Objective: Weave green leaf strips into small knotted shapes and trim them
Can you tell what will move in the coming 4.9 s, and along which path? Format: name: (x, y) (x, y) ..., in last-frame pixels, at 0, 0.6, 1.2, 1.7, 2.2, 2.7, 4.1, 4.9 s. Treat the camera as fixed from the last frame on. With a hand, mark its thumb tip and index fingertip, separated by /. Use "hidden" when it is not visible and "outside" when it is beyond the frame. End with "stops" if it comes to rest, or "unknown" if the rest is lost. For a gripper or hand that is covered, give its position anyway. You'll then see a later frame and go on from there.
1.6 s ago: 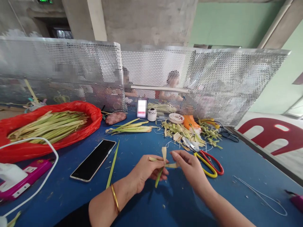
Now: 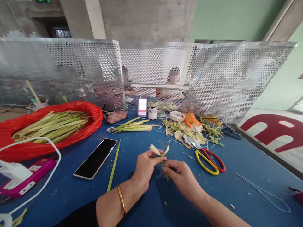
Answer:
small woven green leaf knot: (161, 158) (165, 157) (170, 159) (171, 169) (167, 162) (164, 160) (163, 157) (166, 158)
left hand: (165, 158)/(164, 152) (164, 151)/(165, 155) (172, 161)/(169, 158) (173, 168)/(173, 172) (168, 160)/(170, 164) (168, 159)/(170, 157) (168, 157)/(166, 153) (170, 160)/(169, 156)
right hand: (163, 167)/(167, 178) (173, 153)/(174, 160) (170, 154)/(170, 157) (168, 160)/(171, 167) (174, 159)/(173, 162) (170, 162)/(165, 163) (167, 167)/(161, 167) (167, 156)/(170, 162)

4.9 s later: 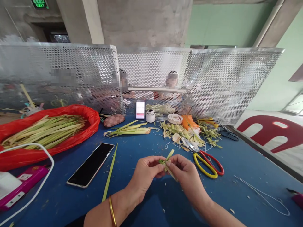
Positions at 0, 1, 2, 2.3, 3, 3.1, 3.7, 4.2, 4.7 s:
small woven green leaf knot: (164, 163) (160, 160) (164, 163) (162, 160) (165, 165) (166, 166) stops
left hand: (169, 164)/(167, 160) (162, 160)/(163, 160) (166, 164)/(165, 159) (162, 161)/(161, 156) (165, 167)/(162, 163) (166, 167)/(162, 163) (165, 169)/(165, 169) stops
right hand: (165, 160)/(168, 167) (172, 163)/(164, 160) (167, 160)/(169, 163) (168, 163)/(165, 165) (169, 160)/(169, 166) (169, 161)/(169, 168) (170, 166)/(169, 172) (170, 169)/(168, 172) (169, 164)/(168, 166)

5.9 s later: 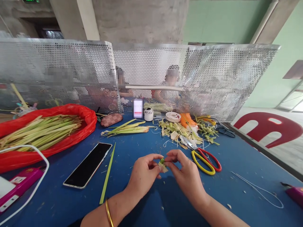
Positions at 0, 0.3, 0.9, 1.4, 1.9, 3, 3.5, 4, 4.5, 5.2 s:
small woven green leaf knot: (162, 164) (162, 161) (163, 165) (168, 168) (169, 175) (163, 166) (166, 170) (159, 154) (160, 155) (159, 157)
left hand: (163, 165)/(164, 158) (164, 164)/(160, 158) (165, 165)/(163, 162) (167, 168)/(167, 166) (169, 177)/(168, 173) (167, 167)/(168, 171) (168, 171)/(171, 174) (161, 158)/(164, 156) (164, 159)/(168, 158) (164, 158)/(163, 154)
right hand: (169, 161)/(167, 158) (169, 161)/(167, 160) (169, 161)/(166, 161) (166, 157)/(168, 167) (166, 159)/(169, 167) (165, 158)/(167, 165) (167, 159)/(169, 165) (161, 162)/(163, 173) (159, 162)/(158, 170) (159, 167)/(162, 175)

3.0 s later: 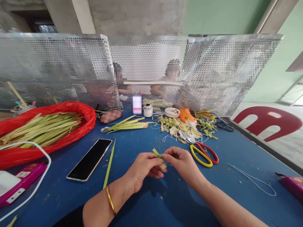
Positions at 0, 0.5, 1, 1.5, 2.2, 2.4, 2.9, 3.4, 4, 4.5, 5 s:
small woven green leaf knot: (161, 159) (164, 163) (157, 148) (158, 149) (157, 151) (157, 151) (157, 152) (158, 153) (157, 153) (158, 156) (160, 160)
left hand: (165, 160)/(166, 164) (166, 164)/(168, 167) (159, 152)/(163, 150) (162, 152)/(166, 151) (162, 152)/(161, 148) (159, 151)/(158, 147) (162, 155)/(163, 152) (163, 153)/(163, 153) (159, 147)/(162, 152) (162, 156)/(161, 153) (165, 154)/(165, 160)
right hand: (163, 152)/(165, 159) (165, 152)/(167, 158) (159, 155)/(162, 166) (158, 156)/(156, 163) (157, 161)/(160, 168) (156, 163)/(162, 172) (159, 157)/(159, 159) (158, 158)/(159, 163) (160, 158)/(164, 166) (161, 163)/(167, 173) (163, 153)/(166, 158)

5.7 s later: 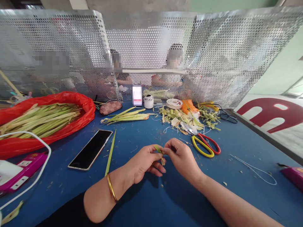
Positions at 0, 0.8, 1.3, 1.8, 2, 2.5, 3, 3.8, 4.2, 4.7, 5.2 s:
small woven green leaf knot: (161, 154) (165, 160) (165, 164) (161, 145) (159, 139) (160, 142) (159, 143) (160, 144) (158, 144) (161, 153) (164, 160)
left hand: (167, 154)/(167, 153) (171, 162)/(169, 164) (172, 163)/(172, 166) (164, 146)/(167, 144) (163, 143)/(164, 139) (164, 144)/(165, 138) (163, 145)/(163, 138) (164, 144)/(165, 143) (161, 143)/(163, 142) (168, 150)/(167, 152) (172, 159)/(169, 165)
right hand: (166, 147)/(167, 153) (163, 148)/(162, 151) (165, 150)/(166, 154) (174, 138)/(172, 142) (161, 148)/(161, 155) (159, 152)/(159, 160) (159, 156)/(160, 164) (164, 150)/(170, 161) (163, 149)/(167, 160) (166, 144)/(167, 150) (162, 150)/(162, 153)

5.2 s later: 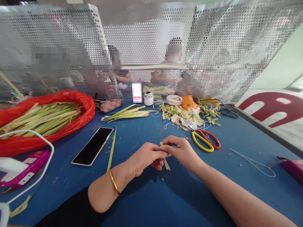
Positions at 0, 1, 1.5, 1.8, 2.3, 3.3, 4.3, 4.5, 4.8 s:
small woven green leaf knot: (164, 155) (163, 147) (160, 141) (159, 143) (163, 154) (159, 138) (167, 155) (168, 158) (167, 150)
left hand: (172, 154)/(169, 160) (166, 141)/(169, 148) (164, 141)/(164, 141) (161, 139)/(164, 141) (169, 152)/(173, 155) (163, 140)/(163, 134) (170, 152)/(168, 161) (172, 157)/(169, 164) (168, 147)/(167, 157)
right hand: (162, 146)/(162, 149) (173, 131)/(170, 136) (163, 145)/(167, 156) (167, 137)/(167, 146) (168, 142)/(167, 148) (161, 146)/(165, 155) (164, 144)/(167, 148) (166, 145)/(167, 150) (168, 137)/(167, 141)

